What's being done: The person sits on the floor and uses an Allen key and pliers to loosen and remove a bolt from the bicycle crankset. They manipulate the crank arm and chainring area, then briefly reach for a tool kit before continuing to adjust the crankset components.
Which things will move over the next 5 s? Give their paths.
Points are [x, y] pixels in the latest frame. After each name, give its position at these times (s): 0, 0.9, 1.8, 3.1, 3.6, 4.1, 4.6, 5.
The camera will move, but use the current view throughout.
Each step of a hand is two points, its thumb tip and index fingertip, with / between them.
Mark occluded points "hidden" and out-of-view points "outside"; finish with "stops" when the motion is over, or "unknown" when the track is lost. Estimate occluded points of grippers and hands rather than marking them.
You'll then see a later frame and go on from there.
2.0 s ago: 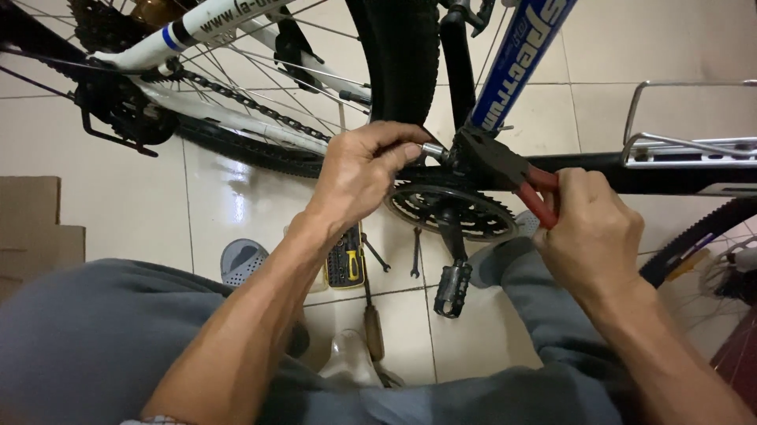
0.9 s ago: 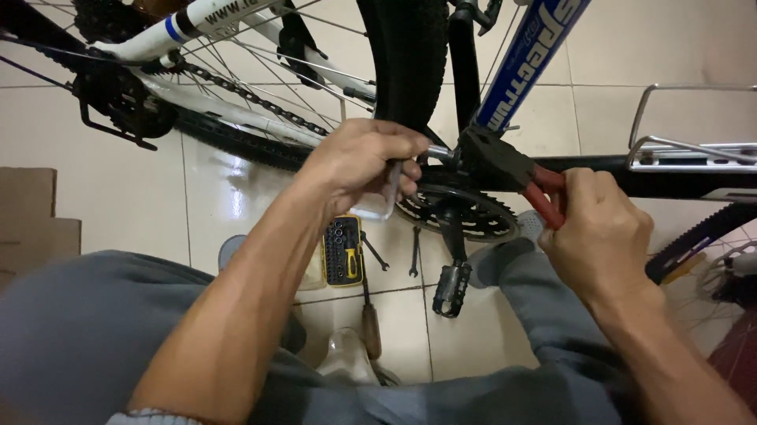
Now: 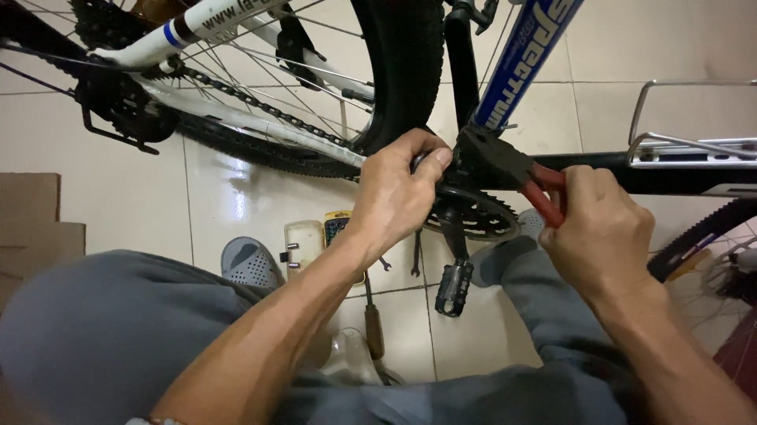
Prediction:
bent silver Allen key wrench: [415, 164] [419, 167] [426, 174] [370, 201] [327, 207] [333, 184] [420, 165] [415, 168]
left hand: [444, 154]/[448, 160] [458, 162]/[456, 156] [476, 171]/[450, 167] [408, 145]/[412, 134] [451, 205]/[437, 162] [467, 183]/[444, 166] [472, 158]/[447, 164] [459, 157]/[456, 155]
right hand: [542, 194]/[563, 190] [552, 207]/[560, 195] [541, 214]/[547, 189] [539, 196]/[545, 190] [538, 192]/[548, 192] [538, 197]/[544, 195] [532, 202]/[547, 187] [540, 198]/[551, 189]

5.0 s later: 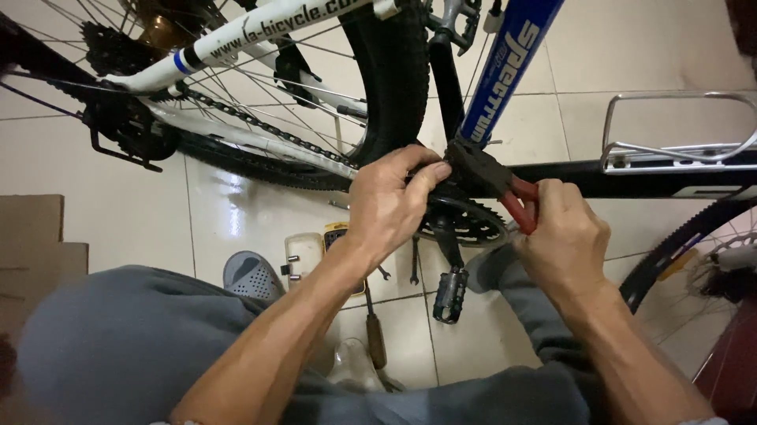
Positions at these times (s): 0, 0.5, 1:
left hand: [448, 166]/[445, 164] [446, 165]/[443, 152] [462, 173]/[446, 160]

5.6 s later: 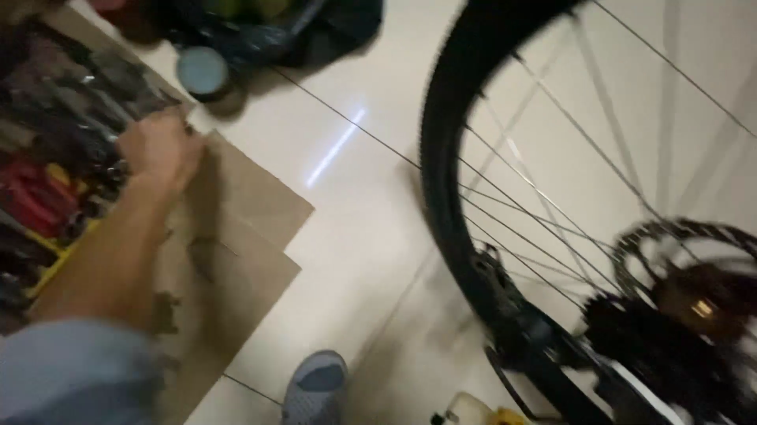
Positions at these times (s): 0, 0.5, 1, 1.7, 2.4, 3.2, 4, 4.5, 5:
bent silver Allen key wrench: hidden [251, 373] outside outside outside outside outside outside outside
small chrome socket: hidden [296, 325] outside outside outside outside outside outside outside
left hand: [194, 133]/[185, 141] [300, 333]/[298, 311] outside outside outside outside outside outside outside

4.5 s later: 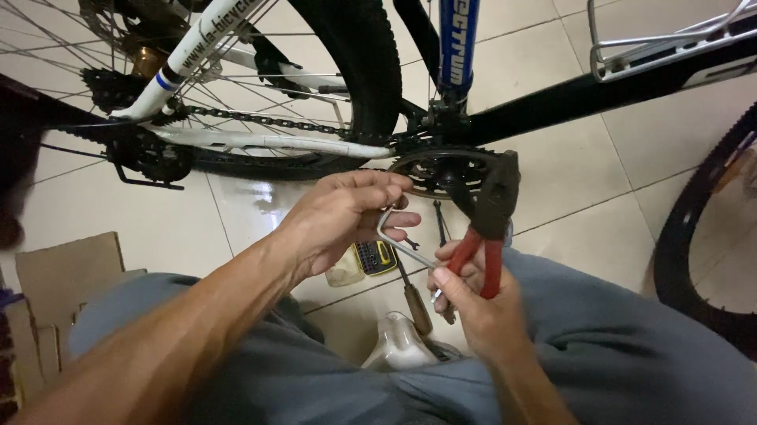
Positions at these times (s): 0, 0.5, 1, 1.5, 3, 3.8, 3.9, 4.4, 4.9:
red-handled pliers: [490, 224] [513, 222] [545, 218] [546, 221] [501, 217] [553, 206] [552, 206] [551, 210] [546, 207]
bent silver Allen key wrench: [403, 248] [410, 252] [423, 248] [422, 251] [414, 243] [495, 207] stops
small chrome socket: [436, 295] [451, 300] [469, 295] [468, 299] [443, 303] [447, 252] [446, 248] hidden hidden
small chrome socket: [394, 197] [400, 203] [403, 199] [401, 208] [411, 195] [417, 206] [422, 216] [434, 239] [442, 246]
left hand: [392, 195]/[410, 188] [402, 200]/[420, 190] [407, 192]/[418, 188] [407, 202]/[419, 191] [414, 180]/[431, 188] [419, 191]/[417, 195] [425, 201]/[421, 206] [439, 228]/[433, 231] [441, 238]/[445, 229]
right hand: [437, 272]/[439, 258] [449, 273]/[452, 257] [464, 265]/[473, 247] [467, 266]/[476, 248] [440, 276]/[438, 261] [463, 249]/[469, 231] [462, 248]/[471, 227] [453, 246]/[474, 229] [460, 242]/[475, 234]

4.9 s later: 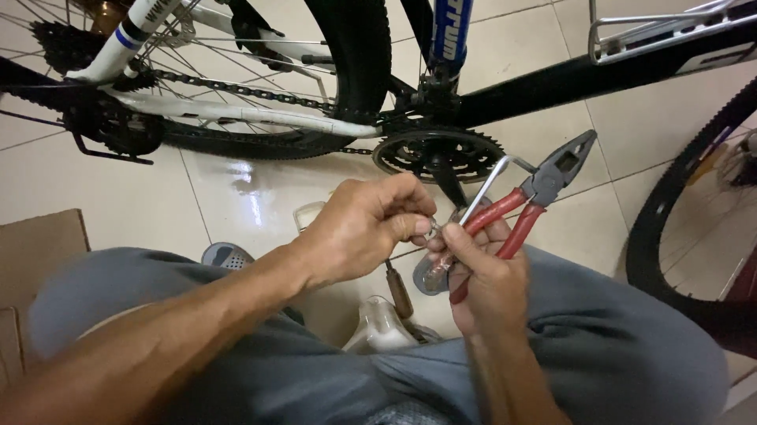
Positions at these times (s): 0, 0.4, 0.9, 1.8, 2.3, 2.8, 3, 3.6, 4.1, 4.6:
red-handled pliers: [536, 191] [547, 204] [578, 192] [509, 196] [509, 193] [497, 204] [505, 173] [497, 90] [497, 87] [490, 103]
bent silver Allen key wrench: [483, 192] [484, 196] [508, 181] [485, 201] [477, 198] [369, 201] [355, 190] [371, 118] [367, 113] [374, 83]
small chrome socket: [429, 229] [432, 228] [449, 237] [462, 234] [449, 216] [377, 134] [380, 123] hidden hidden hidden
left hand: [429, 220]/[434, 211] [430, 226]/[431, 225] [454, 230]/[459, 212] [460, 241]/[470, 223] [443, 228]/[458, 210] [367, 134]/[388, 127] [369, 114]/[384, 109] [409, 103]/[411, 101] [405, 98]/[407, 93] [414, 70]/[414, 55]
right hand: [448, 225]/[463, 217] [447, 230]/[469, 219] [467, 221]/[484, 210] [454, 232]/[453, 211] [450, 225]/[444, 209] [486, 256]/[468, 262] [515, 233]/[500, 237] [525, 133]/[538, 110] [535, 125]/[552, 97] [528, 120]/[554, 135]

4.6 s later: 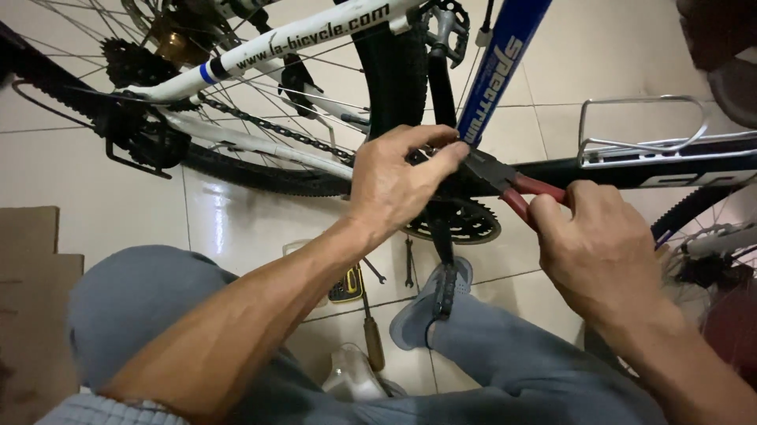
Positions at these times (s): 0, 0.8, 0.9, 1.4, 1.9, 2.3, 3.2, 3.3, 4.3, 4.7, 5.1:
red-handled pliers: [509, 182] [514, 162] [512, 160] [512, 163] [512, 177] [513, 186] [503, 182] stops
bent silver Allen key wrench: [423, 150] [426, 145] [424, 146] [427, 144] [390, 141] [360, 139] [332, 201] [335, 199] [365, 161] [382, 126] [380, 125]
left hand: [461, 148]/[458, 135] [455, 136]/[455, 136] [456, 136]/[455, 137] [459, 135]/[456, 136] [470, 131]/[467, 130] [481, 126]/[480, 126] [426, 210]/[424, 168] [432, 205]/[430, 168] [491, 143]/[483, 126] [488, 128]/[485, 134] [489, 127]/[479, 131]
right hand: [538, 201]/[558, 216] [579, 181]/[570, 166] [574, 172]/[568, 156] [527, 178]/[586, 157] [548, 191]/[556, 183] [535, 215]/[536, 192] [521, 202]/[521, 190] [519, 205]/[519, 191] [524, 216]/[522, 199] [526, 218]/[524, 199] [529, 203]/[538, 197]

